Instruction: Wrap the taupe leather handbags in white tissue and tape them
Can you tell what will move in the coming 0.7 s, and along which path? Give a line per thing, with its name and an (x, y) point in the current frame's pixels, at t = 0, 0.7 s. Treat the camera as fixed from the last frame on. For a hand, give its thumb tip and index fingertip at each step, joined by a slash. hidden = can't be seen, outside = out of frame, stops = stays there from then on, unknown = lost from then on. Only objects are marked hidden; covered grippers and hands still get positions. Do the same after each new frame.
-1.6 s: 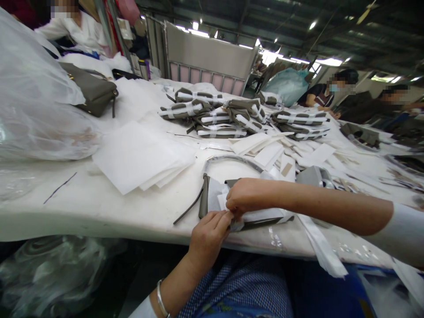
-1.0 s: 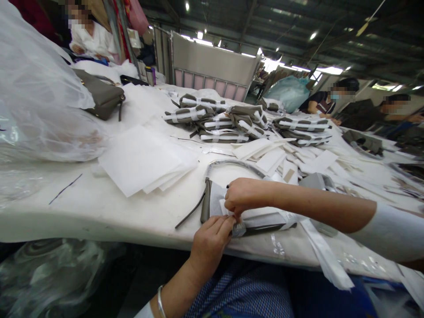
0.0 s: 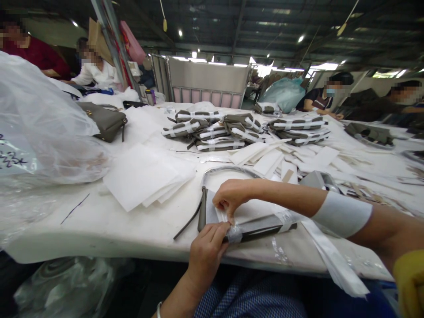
right hand: (228, 222)/(224, 209) (223, 213)/(216, 191)

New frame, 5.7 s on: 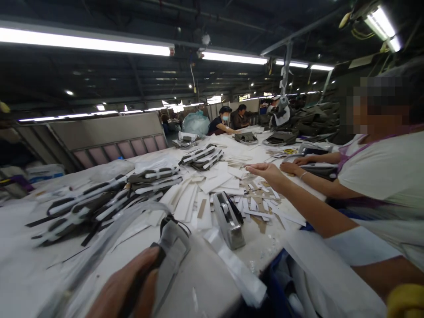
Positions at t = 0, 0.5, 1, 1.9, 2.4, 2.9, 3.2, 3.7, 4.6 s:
taupe leather handbag with wrapped handle: (151, 274) (123, 311) stops
brown hang tag on a string: hidden (220, 285) (200, 296) (206, 285) outside outside outside outside outside
left hand: (171, 262)/(166, 242) (219, 253)/(220, 250) (193, 263)/(196, 261) (189, 266)/(196, 256) (205, 265)/(210, 250) (193, 259)/(195, 244) (184, 267)/(185, 245) outside outside
right hand: (247, 170)/(245, 170) (205, 232)/(204, 233) (200, 277)/(196, 264) (224, 258)/(221, 254) (228, 273)/(222, 270) (220, 301)/(217, 262) (189, 311)/(189, 278) (146, 314)/(150, 313) outside

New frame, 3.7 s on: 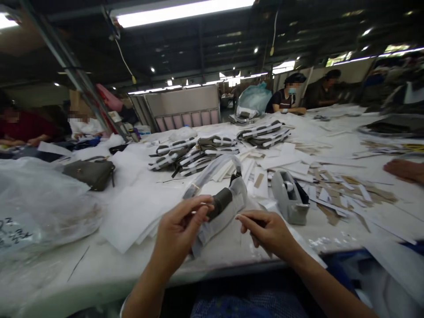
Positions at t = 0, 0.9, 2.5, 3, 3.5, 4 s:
brown hang tag on a string: (204, 232) (181, 239) hidden hidden hidden hidden
left hand: (207, 208)/(209, 198) (158, 207)/(163, 199) unknown
right hand: (240, 217)/(236, 220) (202, 236)/(197, 219) unknown

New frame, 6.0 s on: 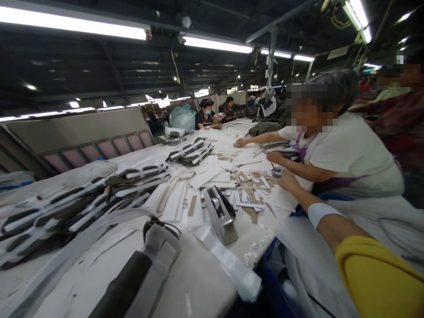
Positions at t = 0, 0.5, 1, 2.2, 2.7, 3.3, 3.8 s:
coiled wrapped shoulder strap: hidden (277, 170) (221, 243) (169, 315) (179, 310) outside outside

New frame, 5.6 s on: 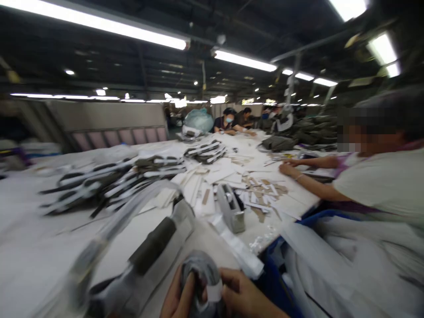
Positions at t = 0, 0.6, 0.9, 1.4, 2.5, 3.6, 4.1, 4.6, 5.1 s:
taupe leather handbag with wrapped handle: (151, 258) (142, 274) (141, 275) (145, 272) (155, 264) (150, 275) (150, 270) (156, 260) (148, 279)
coiled wrapped shoulder strap: (201, 283) (146, 239) hidden hidden hidden hidden hidden hidden hidden
brown and white padding strip: (205, 197) (205, 197) (205, 197) (205, 197) (209, 194) hidden (133, 211) (134, 208) (151, 229)
left hand: (191, 271)/(195, 260) (86, 241)/(104, 223) (126, 221)/(132, 210) (128, 227)/(134, 217) (134, 218)/(140, 210) (149, 222)/(156, 215) (150, 228)/(151, 219) (150, 220)/(146, 207) (149, 228)/(152, 216)
right hand: (221, 296)/(207, 297) (147, 238)/(150, 238) (123, 237)/(131, 227) (163, 215)/(158, 220) (205, 199)/(209, 197) (158, 227)/(153, 234) (158, 219)/(149, 225) (158, 218)/(152, 229) (152, 232)/(152, 238)

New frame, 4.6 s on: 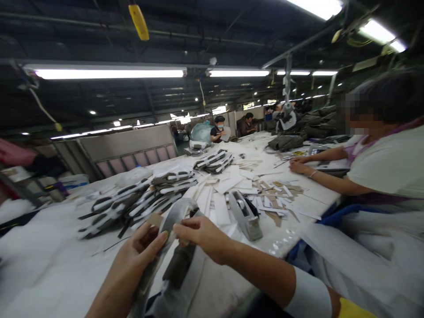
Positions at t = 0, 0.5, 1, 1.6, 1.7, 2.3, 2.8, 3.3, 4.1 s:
taupe leather handbag with wrapped handle: (178, 269) (166, 291) (167, 294) (177, 295) (177, 296) (179, 274) (179, 270) (176, 270) (168, 290)
brown and white padding strip: (156, 221) (166, 239) (166, 240) (169, 240) (173, 240) (170, 237) (169, 232) (171, 231) (173, 235)
piece of clear tape: hidden hidden hidden hidden hidden hidden (254, 214) (242, 231) (185, 232)
left hand: (169, 230)/(164, 220) (169, 237)/(171, 227) (164, 241)/(169, 227) (169, 257)/(168, 228) (173, 252)/(170, 229) (168, 235)/(162, 225) (169, 232)/(163, 224) (171, 232)/(165, 222) (174, 240)/(171, 231)
right hand: (176, 227)/(172, 238) (172, 239)/(173, 246) (168, 242)/(178, 248) (173, 241)/(177, 254) (177, 238)/(181, 249) (244, 209)/(245, 209) (256, 216)/(255, 217) (246, 231)/(245, 234) (187, 236)/(186, 244)

